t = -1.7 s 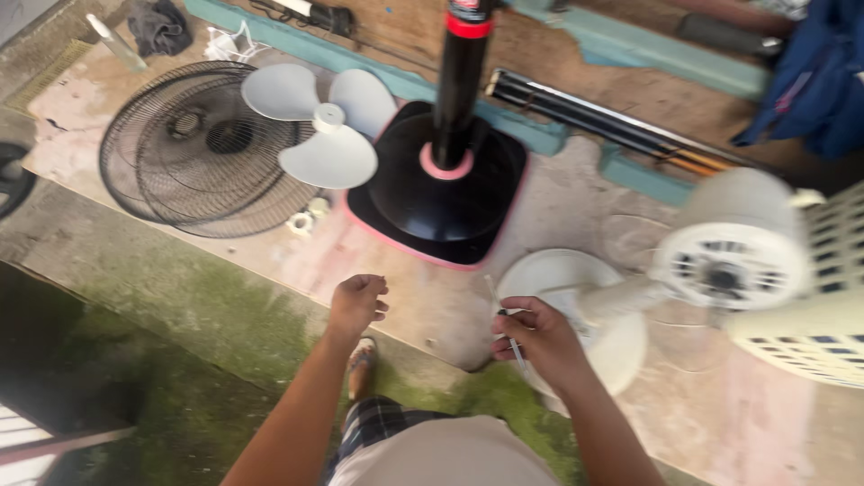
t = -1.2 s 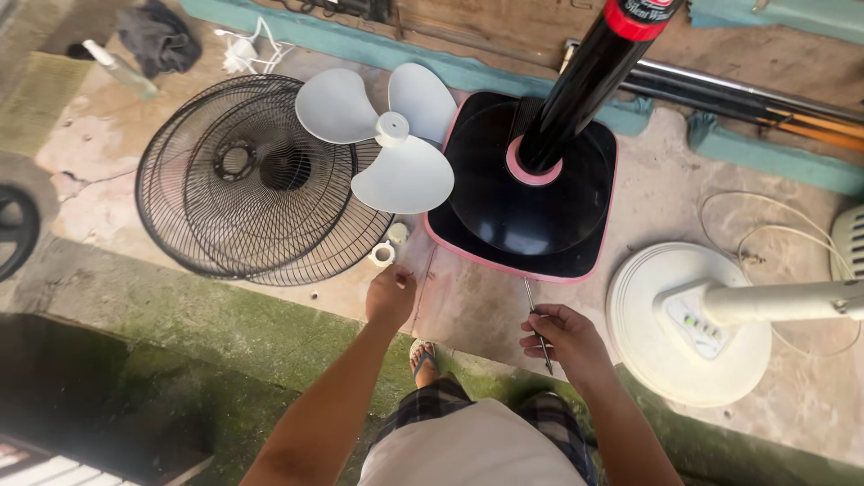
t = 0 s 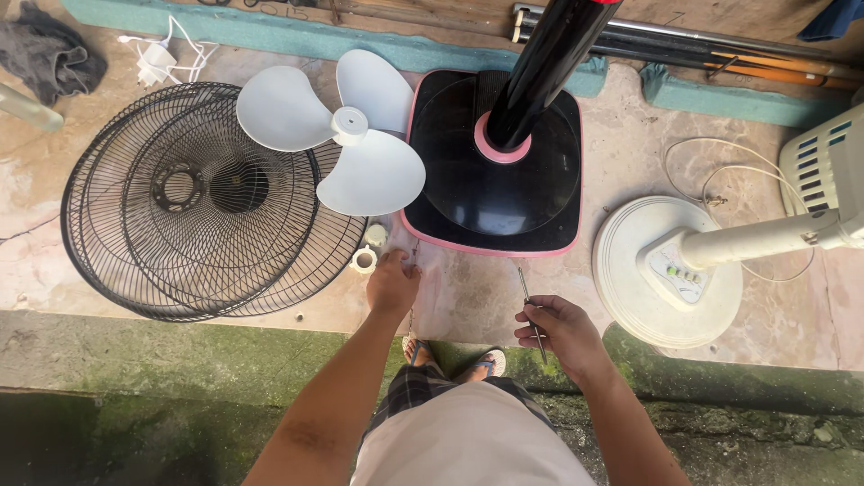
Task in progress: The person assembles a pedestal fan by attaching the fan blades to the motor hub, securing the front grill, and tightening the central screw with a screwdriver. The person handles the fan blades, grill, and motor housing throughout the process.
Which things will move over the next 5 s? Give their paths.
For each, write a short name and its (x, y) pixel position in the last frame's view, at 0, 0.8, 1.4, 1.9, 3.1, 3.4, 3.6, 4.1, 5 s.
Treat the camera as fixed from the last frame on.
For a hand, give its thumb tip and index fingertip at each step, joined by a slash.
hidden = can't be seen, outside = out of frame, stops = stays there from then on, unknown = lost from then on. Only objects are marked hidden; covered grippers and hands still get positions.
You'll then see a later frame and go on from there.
black-handled screwdriver: (532, 316) (625, 318) outside outside outside outside outside outside outside
left hand: (416, 271)/(405, 258) (519, 285)/(514, 278) outside outside outside outside outside outside outside
right hand: (531, 308)/(526, 305) (638, 303)/(619, 298) outside outside outside outside outside outside outside

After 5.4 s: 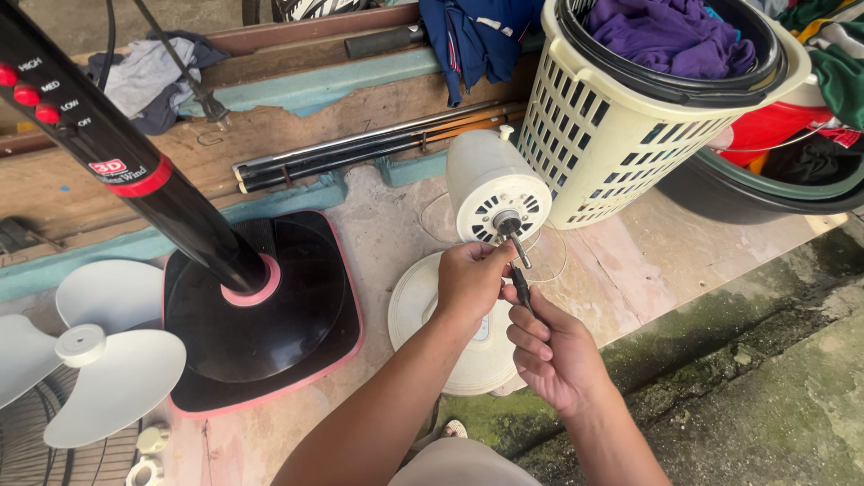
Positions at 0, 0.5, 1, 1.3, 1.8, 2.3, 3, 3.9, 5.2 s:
left hand: (512, 243)/(510, 263) (493, 136)/(471, 114) (498, 164)/(486, 138) (498, 165)/(487, 137) (504, 166)/(489, 137) (499, 161)/(483, 134) (507, 268)/(510, 280) (505, 258)/(512, 268) (503, 257)/(511, 265)
right hand: (537, 288)/(505, 292) (532, 283)/(522, 294) (522, 282)/(508, 304) (518, 280)/(504, 312) (508, 292)/(499, 318) (510, 287)/(516, 302) (502, 291)/(519, 293) (521, 286)/(503, 298) (525, 281)/(502, 291)

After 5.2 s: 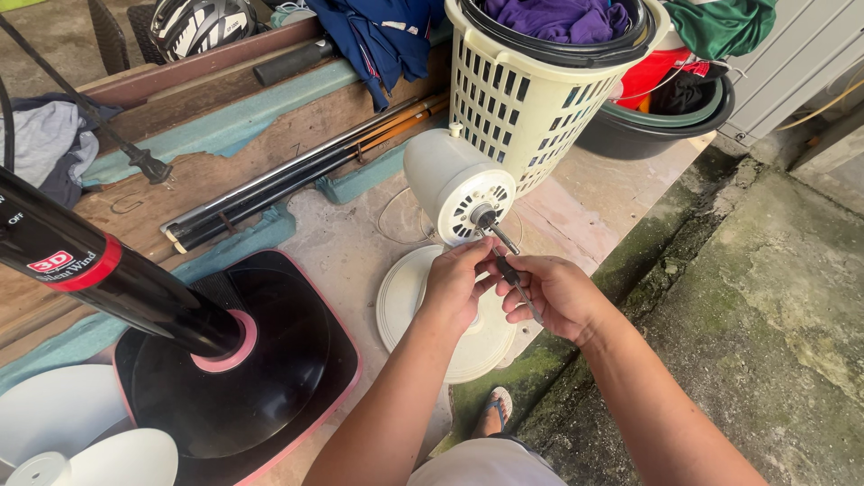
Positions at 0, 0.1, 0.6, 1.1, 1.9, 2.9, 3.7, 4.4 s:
left hand: (487, 240)/(496, 246) (487, 240)/(496, 247) (485, 239)/(495, 245) (488, 240)/(496, 247) (483, 238)/(494, 244) (483, 251)/(483, 239) stops
right hand: (515, 256)/(497, 271) (513, 258)/(498, 272) (514, 258)/(493, 270) (514, 256)/(499, 270) (511, 257)/(496, 256) (504, 260)/(504, 249) (499, 255)/(493, 240) (493, 263)/(481, 238)

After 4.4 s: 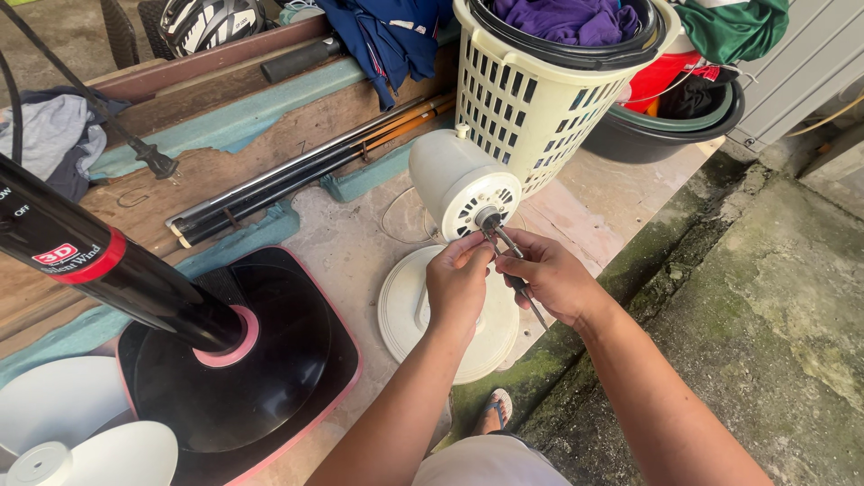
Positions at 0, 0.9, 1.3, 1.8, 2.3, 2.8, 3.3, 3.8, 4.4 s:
black-handled screwdriver: (517, 281) (517, 281) (517, 283) (517, 286) (519, 288) (518, 288) (519, 288) (520, 292) (513, 325)
small metal screw: hidden hidden hidden hidden hidden hidden (486, 234) (484, 236) (472, 267)
left hand: (488, 247)/(486, 235) (492, 253)/(483, 235) (491, 249)/(484, 236) (491, 250)/(484, 239) (490, 251)/(483, 238) (491, 255)/(485, 241) (493, 256)/(485, 238) (489, 245)/(482, 237) (477, 277)/(472, 277)
right hand: (499, 263)/(488, 238) (505, 263)/(490, 235) (504, 266)/(488, 235) (505, 268)/(489, 234) (503, 268)/(487, 238) (503, 270)/(485, 238) (505, 269)/(489, 235) (504, 272)/(489, 239) (498, 306)/(477, 273)

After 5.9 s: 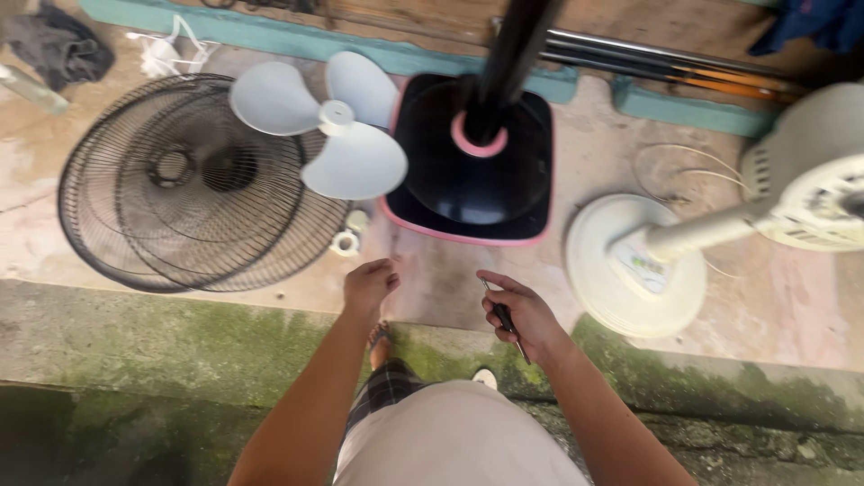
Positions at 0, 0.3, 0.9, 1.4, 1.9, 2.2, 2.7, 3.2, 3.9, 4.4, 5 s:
black-handled screwdriver: (504, 317) (453, 293) (450, 295) (451, 291) (501, 285) (623, 282) outside outside outside stops
left hand: (390, 264)/(392, 259) (387, 241)/(385, 230) (383, 238)/(383, 223) (381, 244)/(380, 224) (449, 238)/(446, 239) (627, 233)/(634, 253) outside/(857, 217) outside stops
right hand: (490, 292)/(477, 272) (442, 273)/(435, 258) (442, 268)/(440, 253) (444, 266)/(443, 250) (503, 259)/(491, 253) (632, 251)/(608, 250) outside/(845, 270) outside/(852, 249) outside/(859, 231) stops

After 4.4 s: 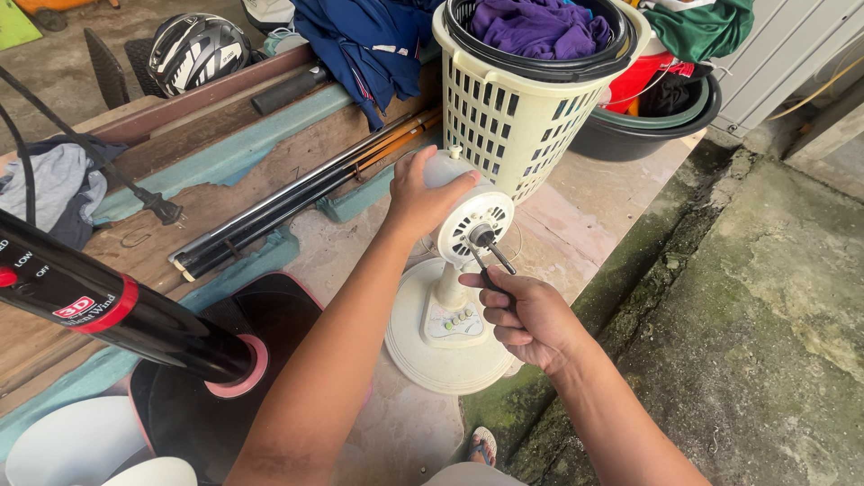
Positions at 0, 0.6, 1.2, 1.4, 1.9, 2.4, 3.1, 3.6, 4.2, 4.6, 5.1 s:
left hand: (473, 181)/(431, 148) (474, 181)/(431, 148) (474, 181)/(431, 148) (474, 182)/(432, 149) (473, 182)/(432, 150) (474, 182)/(433, 150) (480, 191)/(437, 149) stops
right hand: (494, 268)/(465, 281) (491, 270)/(459, 282) (495, 272)/(459, 277) (498, 272)/(466, 276) (496, 274)/(469, 279) (501, 271)/(474, 275) (493, 275)/(486, 289) (487, 276)/(478, 297) (487, 273)/(475, 301) (484, 284)/(493, 309) (482, 282)/(500, 300)

